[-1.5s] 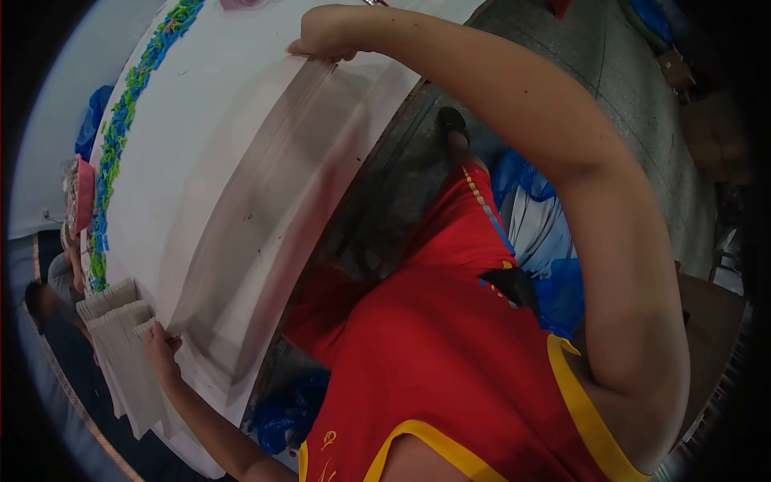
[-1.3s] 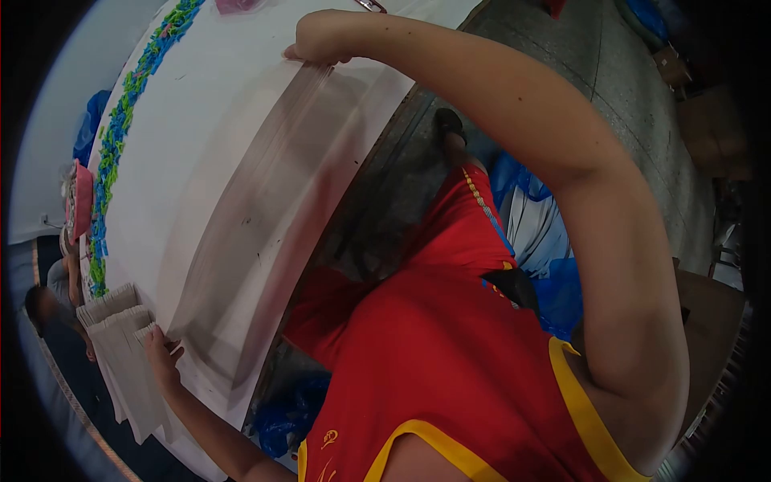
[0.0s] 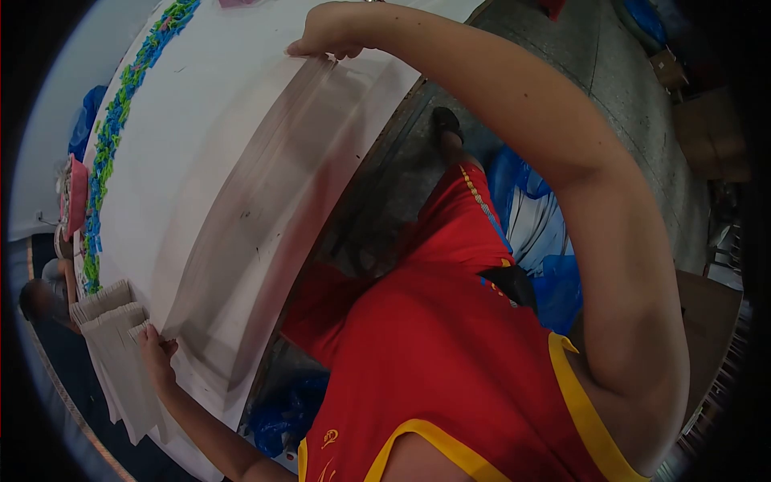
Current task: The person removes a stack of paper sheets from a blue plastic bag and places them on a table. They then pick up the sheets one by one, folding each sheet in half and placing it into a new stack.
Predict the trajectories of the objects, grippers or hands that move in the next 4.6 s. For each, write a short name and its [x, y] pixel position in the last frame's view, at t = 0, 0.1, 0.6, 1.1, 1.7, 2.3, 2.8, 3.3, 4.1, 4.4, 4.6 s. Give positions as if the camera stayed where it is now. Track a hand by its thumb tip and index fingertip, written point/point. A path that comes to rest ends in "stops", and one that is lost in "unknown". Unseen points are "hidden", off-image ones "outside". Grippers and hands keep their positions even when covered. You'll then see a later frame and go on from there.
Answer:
stack of long white paper sheets: [214, 181] [216, 181] [219, 174] [204, 206] [196, 219] [202, 207] [202, 205] [202, 209] [202, 217] stops
right hand: [289, 58]/[319, 56] [293, 57]/[323, 56] [305, 49]/[339, 52] [268, 62]/[304, 61] [261, 72]/[296, 68] [292, 49]/[323, 50] [294, 47]/[326, 51] [294, 48]/[325, 53] [296, 43]/[324, 49] [298, 42]/[323, 48] [295, 48]/[319, 54]

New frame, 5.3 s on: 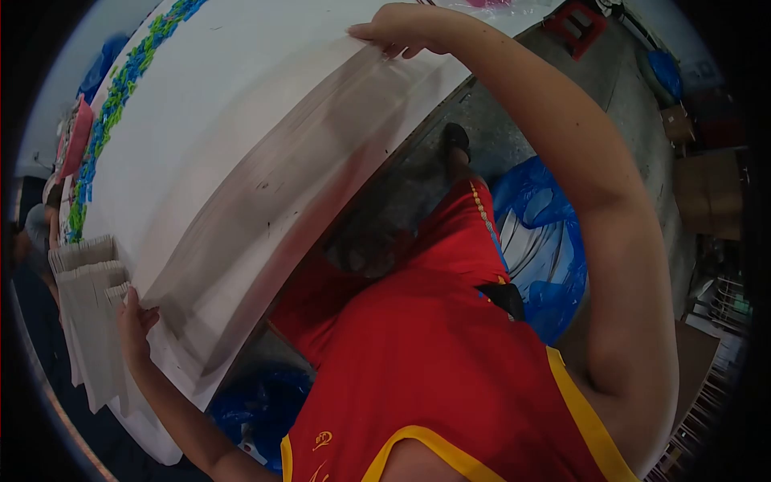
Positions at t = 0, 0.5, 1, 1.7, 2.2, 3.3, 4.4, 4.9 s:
stack of long white paper sheets: [235, 147] [237, 145] [237, 148] [238, 148] [238, 147] [218, 179] [216, 176] [229, 162]
right hand: [358, 28]/[384, 34] [361, 23]/[387, 32] [361, 25]/[389, 32] [367, 23]/[394, 29] [359, 29]/[389, 34] [342, 38]/[361, 40] [348, 31]/[370, 36] [349, 40]/[371, 41]

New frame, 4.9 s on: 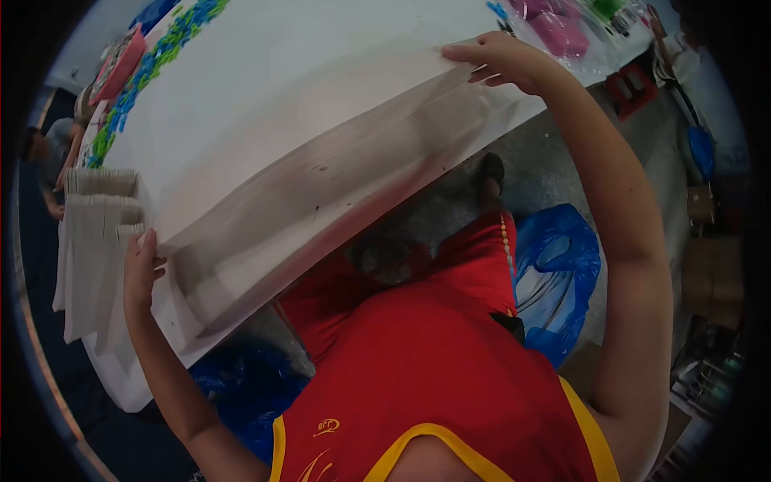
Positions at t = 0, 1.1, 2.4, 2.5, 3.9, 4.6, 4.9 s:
stack of long white paper sheets: [295, 135] [308, 116] [305, 118] [304, 118] [300, 119] [276, 139] [268, 148]
left hand: [150, 229]/[153, 234] [152, 225]/[161, 231] [136, 240]/[149, 228] [136, 240]/[149, 228] [173, 256]/[160, 237] [166, 260]/[155, 238] [162, 267]/[123, 225]
right hand: [446, 56]/[458, 61] [449, 55]/[461, 66] [444, 55]/[460, 66] [445, 55]/[461, 66] [457, 93]/[454, 64] [464, 86]/[452, 49] [433, 86]/[397, 7]

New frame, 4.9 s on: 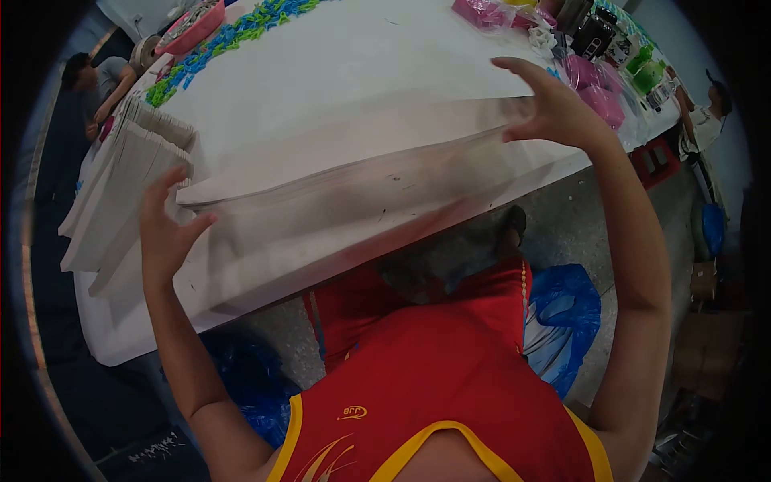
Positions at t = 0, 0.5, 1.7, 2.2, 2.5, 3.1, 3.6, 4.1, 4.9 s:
stack of long white paper sheets: [359, 145] [358, 144] [358, 142] [361, 141] [363, 141] [365, 141] [365, 134] [386, 144] [395, 139]
left hand: [215, 222]/[188, 166] [298, 197]/[299, 134] [294, 193]/[300, 134] [295, 196]/[301, 135] [296, 196]/[302, 134] [222, 223]/[218, 162] [233, 218]/[228, 182] [231, 214]/[226, 139] [424, 167]/[438, 111]
right hand: [508, 132]/[496, 62] [444, 160]/[409, 104] [447, 154]/[406, 101] [448, 153]/[406, 103] [449, 154]/[405, 101] [521, 135]/[497, 88] [510, 141]/[495, 104] [511, 139]/[524, 120] [434, 171]/[446, 168]

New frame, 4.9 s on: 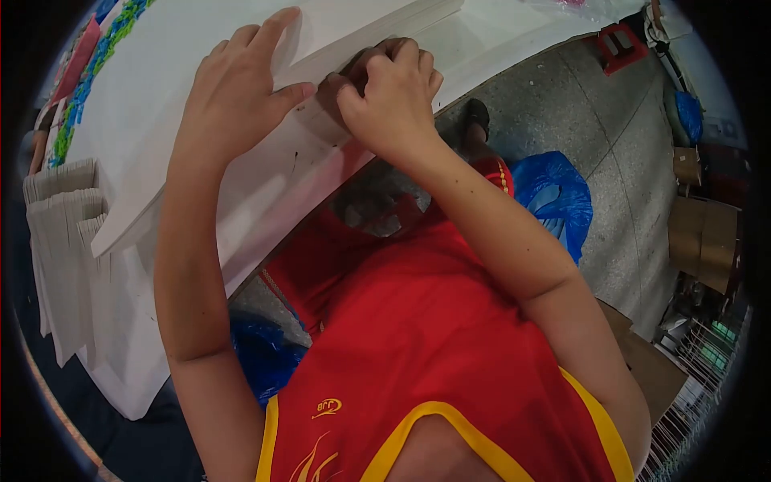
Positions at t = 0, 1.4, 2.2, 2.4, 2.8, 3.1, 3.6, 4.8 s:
stack of long white paper sheets: [271, 63] [251, 74] [235, 87] [222, 105] [212, 115] [218, 104] [221, 101] [235, 87]
left hand: [319, 82]/[316, 2] [296, 88]/[292, 20] [292, 93]/[278, 15] [292, 96]/[279, 20] [291, 84]/[252, 24] [117, 205]/[114, 205] [106, 226]/[115, 220] [108, 221]/[122, 223]
right hand: [345, 82]/[362, 74] [351, 77]/[364, 69] [440, 2]/outside [428, 34]/outside [442, 38]/outside outside outside outside

